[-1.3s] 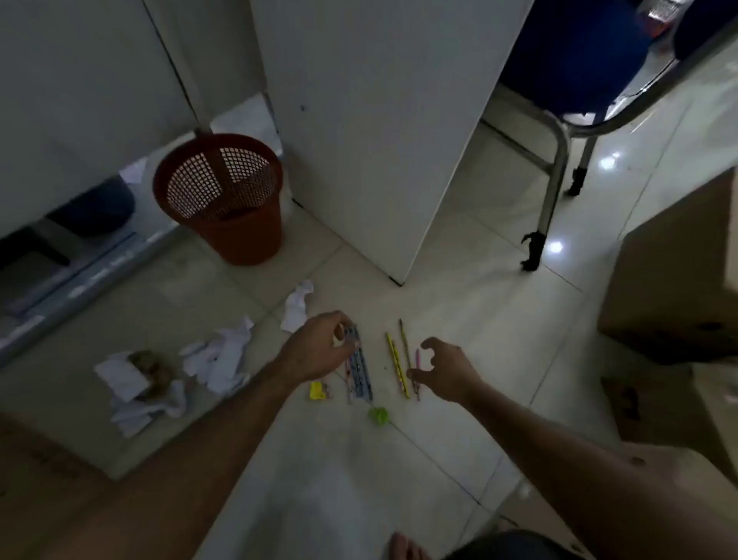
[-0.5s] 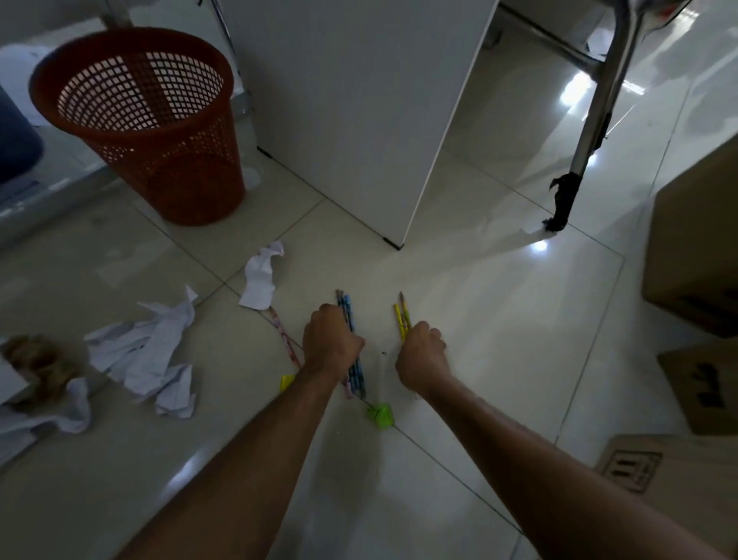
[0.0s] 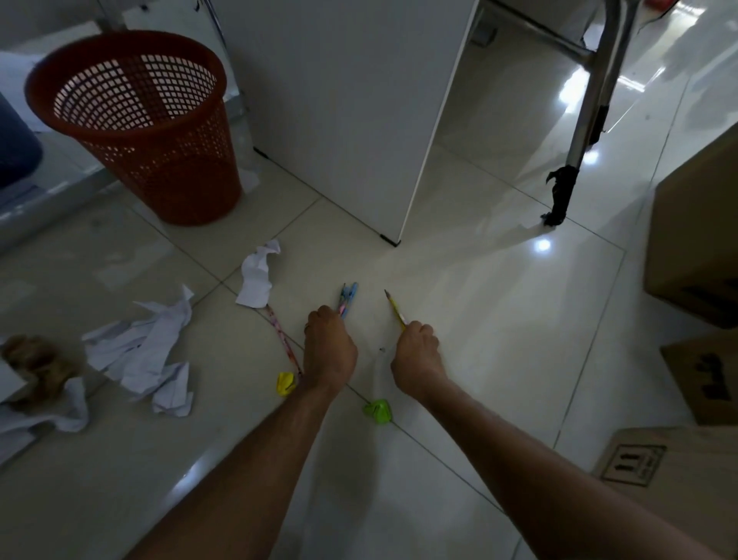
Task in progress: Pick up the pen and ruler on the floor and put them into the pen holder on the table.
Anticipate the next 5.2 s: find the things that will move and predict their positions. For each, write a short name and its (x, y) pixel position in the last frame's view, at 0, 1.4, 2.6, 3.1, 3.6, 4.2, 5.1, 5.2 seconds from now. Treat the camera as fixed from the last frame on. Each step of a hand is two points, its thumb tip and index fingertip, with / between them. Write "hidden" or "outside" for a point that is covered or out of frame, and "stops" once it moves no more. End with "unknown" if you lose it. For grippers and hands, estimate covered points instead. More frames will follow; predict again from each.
left hand: (335, 332)/(330, 322) outside unknown
right hand: (403, 348)/(410, 331) outside unknown

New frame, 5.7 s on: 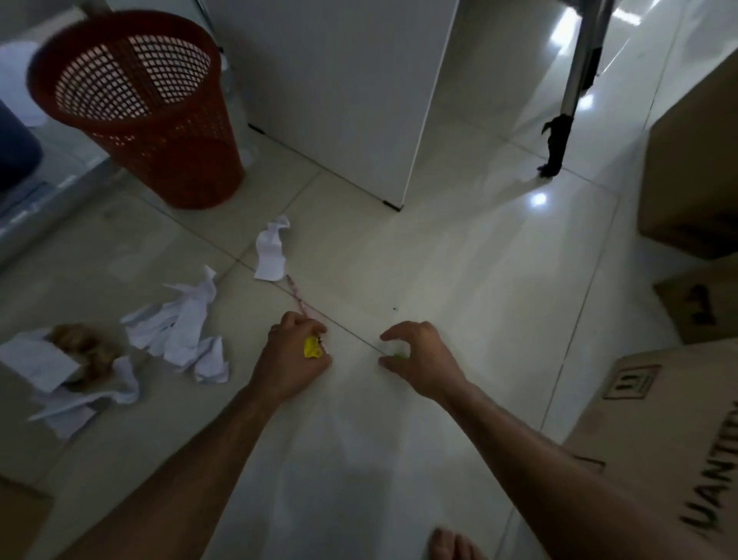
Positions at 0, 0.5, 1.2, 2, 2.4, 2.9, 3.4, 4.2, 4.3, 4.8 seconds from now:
pink patterned pencil: (302, 307) (302, 307) (299, 300) outside hidden hidden hidden hidden hidden hidden
small yellow sharpener: (311, 346) (297, 330) (263, 310) (180, 34) hidden hidden hidden hidden hidden hidden
small green sharpener: (398, 358) hidden hidden (349, 53) hidden hidden hidden hidden hidden hidden
left hand: (330, 360)/(327, 332) (312, 331)/(309, 326) (275, 306)/(274, 298) (224, 65)/(213, 22) unknown
right hand: (379, 358)/(381, 338) (356, 323)/(348, 319) (309, 310)/(319, 314) (300, 31)/(273, 18) unknown

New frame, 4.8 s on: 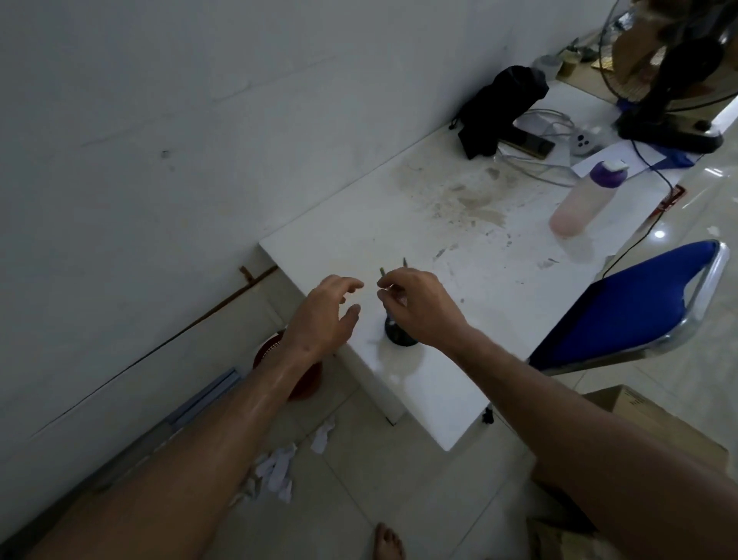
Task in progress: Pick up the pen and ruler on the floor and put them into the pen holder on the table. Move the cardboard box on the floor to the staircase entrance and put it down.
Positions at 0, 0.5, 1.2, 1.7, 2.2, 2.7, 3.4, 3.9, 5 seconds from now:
small yellow sharpener: (396, 318) (373, 330) hidden hidden hidden hidden hidden hidden hidden
plain brown cardboard box: (116, 499) (116, 499) (116, 499) (116, 499) outside outside outside hidden hidden
left hand: (359, 305)/(362, 284) (246, 407)/(239, 362) (182, 520)/(173, 491) outside outside outside unknown
right hand: (381, 290)/(379, 285) (262, 394)/(266, 373) (215, 505)/(218, 487) outside/(138, 542) outside/(133, 542) outside outside unknown

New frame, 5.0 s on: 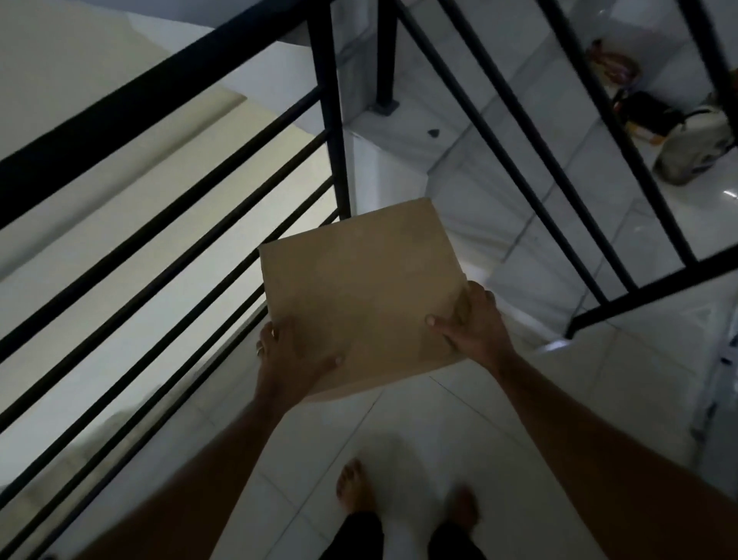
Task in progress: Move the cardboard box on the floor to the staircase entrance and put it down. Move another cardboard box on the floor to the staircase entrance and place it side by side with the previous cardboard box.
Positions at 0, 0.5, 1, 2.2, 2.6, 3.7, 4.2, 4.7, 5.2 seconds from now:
plain brown cardboard box: (363, 298) (348, 281) (349, 276) (359, 259) stops
left hand: (341, 358)/(288, 317) (362, 315)/(313, 298) (368, 302)/(331, 294) (370, 282)/(331, 272) (336, 282)/(289, 269) unknown
right hand: (425, 319)/(460, 284) (403, 264)/(417, 241) (395, 260)/(400, 234) (377, 261)/(377, 242) (335, 270)/(329, 246) unknown

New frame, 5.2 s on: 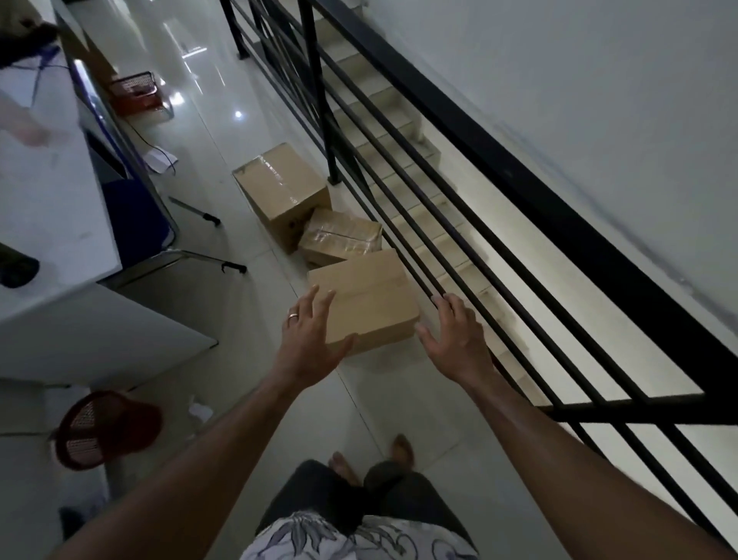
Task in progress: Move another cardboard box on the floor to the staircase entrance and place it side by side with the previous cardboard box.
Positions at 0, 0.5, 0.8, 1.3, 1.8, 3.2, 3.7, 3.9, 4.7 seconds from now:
wider taped cardboard box: (363, 300) (363, 300) (363, 300) (362, 300) (357, 292) (440, 408) outside outside hidden
left hand: (355, 336)/(330, 290) (355, 310)/(338, 287) (351, 316)/(333, 298) (353, 326)/(336, 307) (347, 318)/(325, 294) (378, 487)/(379, 386) outside outside unknown
right hand: (419, 326)/(436, 299) (387, 301)/(399, 283) (386, 308)/(400, 294) (378, 314)/(400, 298) (379, 304)/(407, 287) (480, 515)/(583, 526) outside unknown

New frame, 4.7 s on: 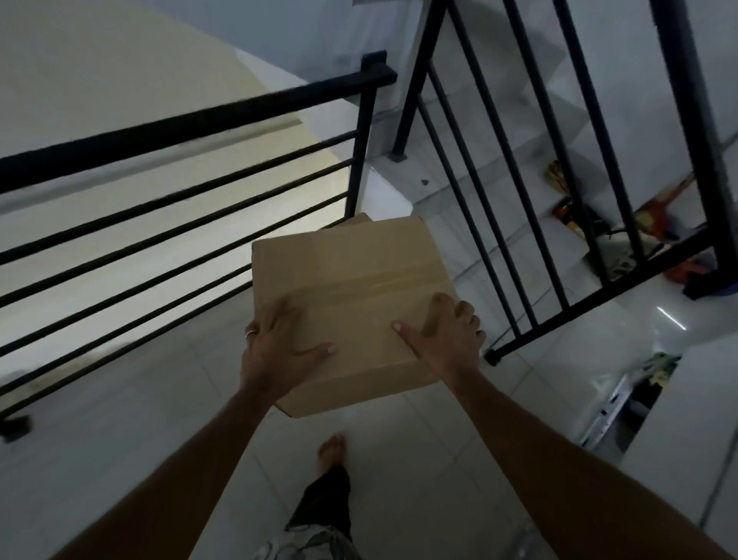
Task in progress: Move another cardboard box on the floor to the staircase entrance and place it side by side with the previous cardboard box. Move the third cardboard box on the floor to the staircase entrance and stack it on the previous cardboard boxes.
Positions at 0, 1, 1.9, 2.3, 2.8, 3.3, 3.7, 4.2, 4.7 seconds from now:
wider taped cardboard box: (355, 312) (436, 294) (399, 329) (401, 329) (405, 316) (408, 318) (410, 312) stops
left hand: (332, 349)/(296, 308) (441, 315)/(404, 303) (401, 347)/(377, 338) (379, 342)/(358, 337) (386, 325)/(367, 321) (391, 327)/(367, 321) (407, 326)/(382, 306) (374, 311)/(327, 295) outside
right hand: (397, 324)/(439, 306) (464, 301)/(466, 282) (420, 334)/(422, 317) (404, 361)/(396, 341) (410, 341)/(402, 328) (408, 342)/(404, 321) (417, 319)/(414, 295) (379, 299)/(362, 266) outside

